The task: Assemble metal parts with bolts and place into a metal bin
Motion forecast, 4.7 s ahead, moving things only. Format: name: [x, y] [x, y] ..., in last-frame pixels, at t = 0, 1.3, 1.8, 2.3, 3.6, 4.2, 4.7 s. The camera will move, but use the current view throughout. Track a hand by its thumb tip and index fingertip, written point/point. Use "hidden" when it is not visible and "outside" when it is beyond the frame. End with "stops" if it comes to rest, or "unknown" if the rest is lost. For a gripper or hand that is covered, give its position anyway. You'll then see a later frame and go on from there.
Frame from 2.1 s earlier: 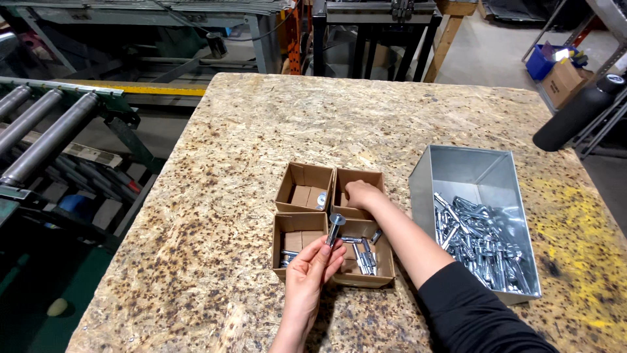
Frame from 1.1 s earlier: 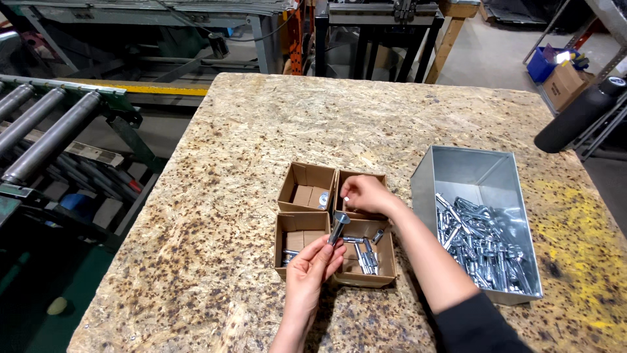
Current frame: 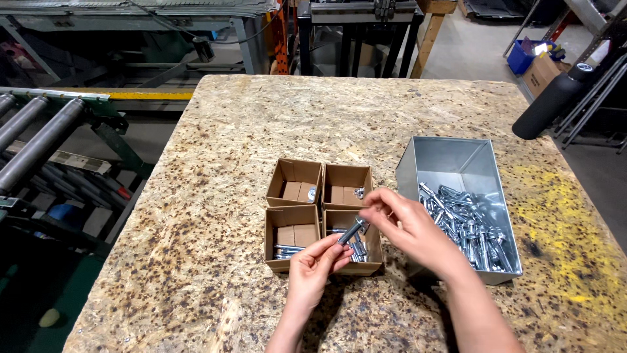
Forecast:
steel anchor bolt with sleeve and washer: [351, 232] [358, 235] [362, 238] [354, 230] [448, 222] hidden hidden
small steel nut: [363, 219] [372, 226] [375, 228] [365, 218] hidden hidden hidden
left hand: [339, 249]/[341, 234] [345, 252]/[347, 237] [349, 253]/[352, 238] [340, 249]/[344, 235] [302, 229]/[304, 217] [300, 253]/[296, 235] [294, 248]/[300, 235]
right hand: [365, 215]/[359, 211] [372, 223]/[364, 227] [372, 221]/[368, 226] [369, 236]/[361, 214] [443, 223]/[448, 214] [441, 227]/[441, 221] [441, 228]/[441, 221]

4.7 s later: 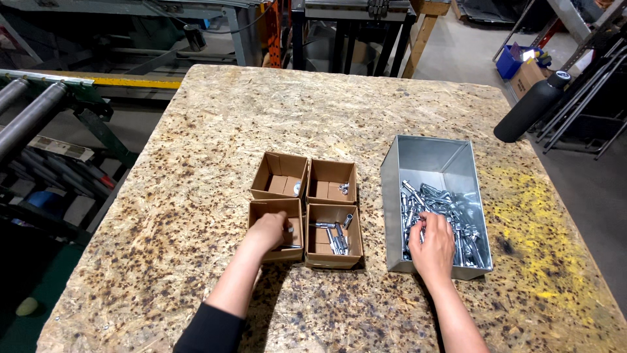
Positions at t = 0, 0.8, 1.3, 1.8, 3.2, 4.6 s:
threaded steel bolt: [290, 230] [294, 210] [299, 211] [304, 206] [325, 206] [288, 206]
steel sleeve tube: hidden hidden hidden hidden [354, 181] [286, 209]
left hand: [277, 241]/[285, 229] [295, 228]/[297, 206] [297, 224]/[300, 206] [294, 217]/[300, 213] [310, 222]/[318, 211] [271, 223]/[284, 210]
right hand: [419, 225]/[420, 218] [325, 243]/[322, 227] [322, 245]/[316, 243] [314, 249]/[315, 246] [357, 183]/[350, 175] [272, 190]/[275, 190]

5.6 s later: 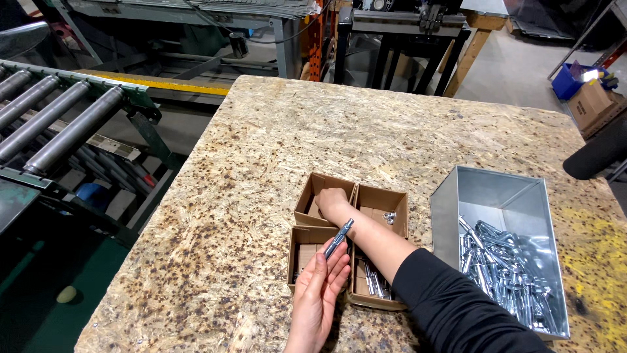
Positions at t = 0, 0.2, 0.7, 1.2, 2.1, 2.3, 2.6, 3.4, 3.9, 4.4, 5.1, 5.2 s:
threaded steel bolt: [338, 239] [338, 240] [339, 239] [348, 238] [366, 251] [362, 249] [361, 246] [360, 246] [389, 257] [391, 259] stops
steel sleeve tube: [336, 242] [336, 243] [337, 242] [346, 241] [364, 254] [359, 252] [359, 249] [358, 248] [385, 260] [386, 262] stops
flat steel washer: hidden hidden hidden [355, 199] [377, 237] [371, 234] [370, 233] [370, 232] [401, 248] [405, 248] [409, 254] [408, 253]
left hand: [320, 256]/[332, 240] [322, 256]/[334, 240] [321, 256]/[332, 240] [330, 257]/[339, 240] [350, 268]/[363, 251] [344, 265]/[359, 252] [342, 263]/[356, 253] [342, 261]/[356, 247] [366, 270]/[380, 255] [368, 273]/[383, 258] stops
right hand: [327, 207]/[324, 207] [327, 203]/[323, 204] [324, 206]/[321, 207] [360, 203]/[357, 194] [406, 229]/[400, 231] [376, 213]/[377, 215] [368, 220]/[370, 220] [361, 217]/[364, 212] [420, 256]/[408, 243] [419, 263]/[413, 238] [426, 263]/[415, 248] [425, 264]/[414, 247]

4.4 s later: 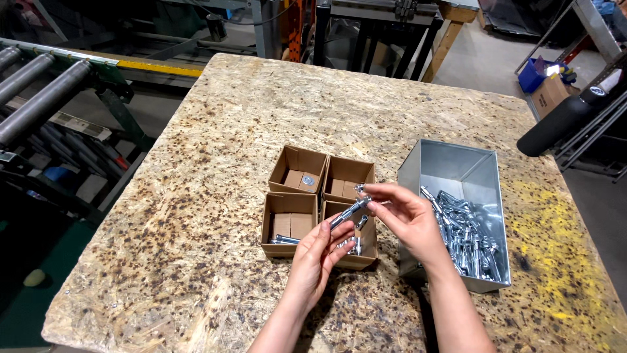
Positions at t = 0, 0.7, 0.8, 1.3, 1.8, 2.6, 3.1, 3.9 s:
threaded steel bolt: [349, 213] [352, 214] [351, 214] [353, 216] stops
steel sleeve tube: [345, 216] [348, 217] [347, 217] [349, 218] stops
flat steel washer: [362, 203] [365, 208] [364, 207] [365, 208] [365, 212] [376, 212] [373, 211] [370, 211]
small steel nut: [367, 200] [371, 204] [370, 204] [372, 205] [370, 209] [381, 209] [378, 209] [374, 208]
left hand: [327, 224]/[343, 214] [330, 224]/[346, 216] [331, 225]/[345, 215] [334, 225]/[346, 215] [335, 226]/[348, 215] [340, 229]/[354, 219] [337, 227]/[351, 218] [335, 226]/[350, 217]
right hand: [370, 210]/[366, 188] [376, 210]/[367, 197] [375, 211]/[366, 197] [376, 211]/[366, 198] [364, 201]/[382, 221] [382, 205]/[371, 200] [390, 196]/[379, 210] [382, 220]/[370, 195]

